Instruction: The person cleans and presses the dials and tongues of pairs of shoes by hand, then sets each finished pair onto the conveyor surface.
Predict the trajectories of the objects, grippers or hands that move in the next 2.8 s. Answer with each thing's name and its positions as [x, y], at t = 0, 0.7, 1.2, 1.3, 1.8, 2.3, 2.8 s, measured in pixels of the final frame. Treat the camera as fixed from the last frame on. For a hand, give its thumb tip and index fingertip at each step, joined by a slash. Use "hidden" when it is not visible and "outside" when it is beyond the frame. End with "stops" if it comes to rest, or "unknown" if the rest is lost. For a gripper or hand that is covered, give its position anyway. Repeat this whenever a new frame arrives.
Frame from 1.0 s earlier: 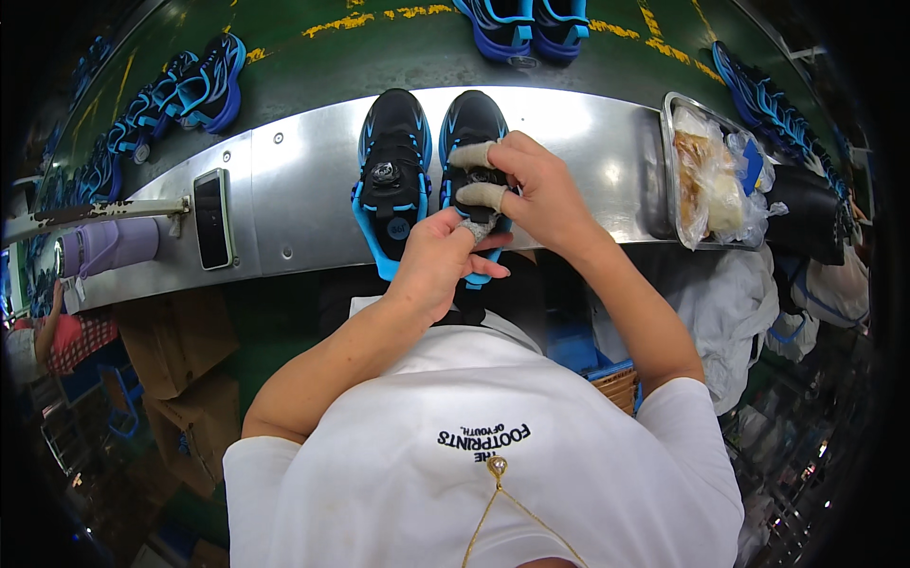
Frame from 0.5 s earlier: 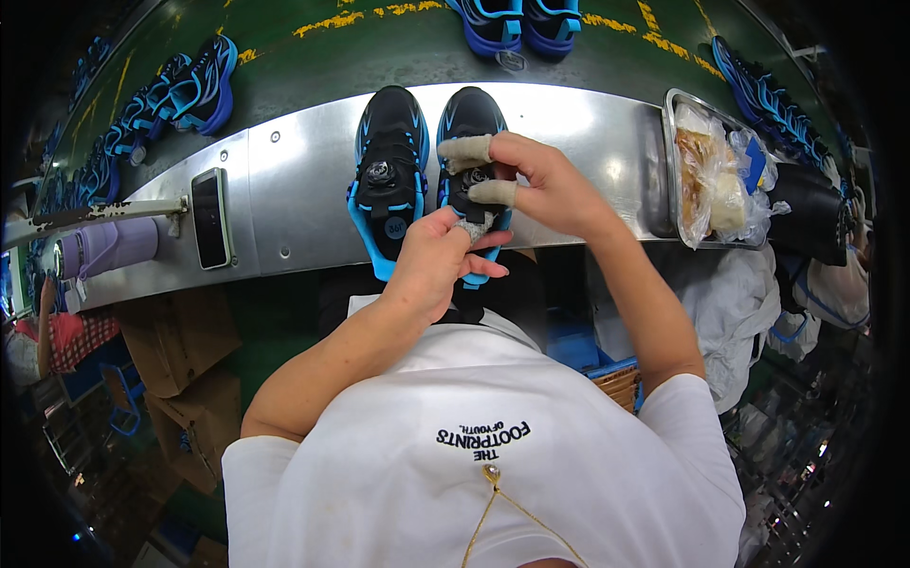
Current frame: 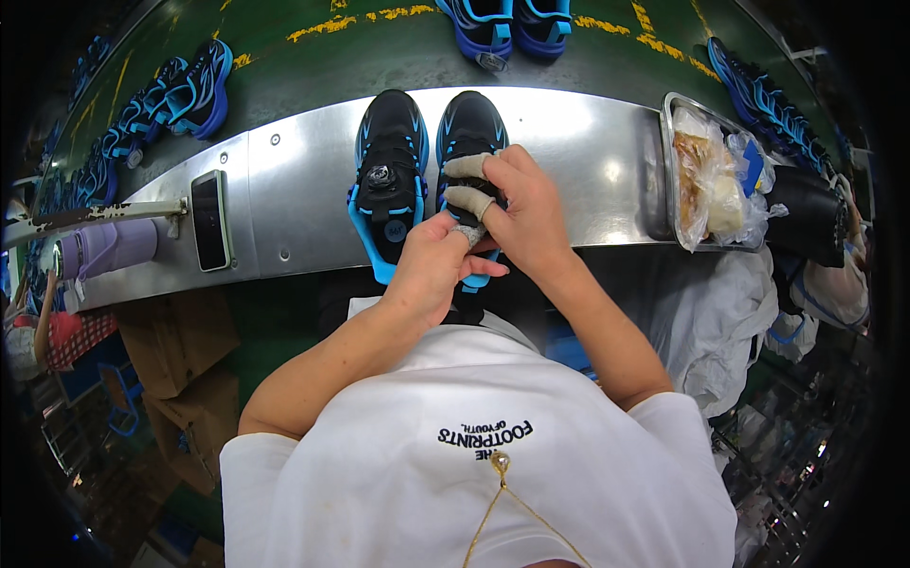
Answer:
left hand: [473, 227]/[494, 208] [383, 192]/[386, 150] [394, 198]/[397, 149] [389, 196]/[387, 147] [406, 199]/[396, 164] [375, 167]/[391, 153] [400, 192]/[378, 188]
right hand: [460, 201]/[455, 170] [369, 120]/[368, 88] [367, 116]/[362, 90] [367, 116]/[363, 89] [368, 120]/[362, 93] [385, 110]/[377, 85] [421, 207]/[408, 168]

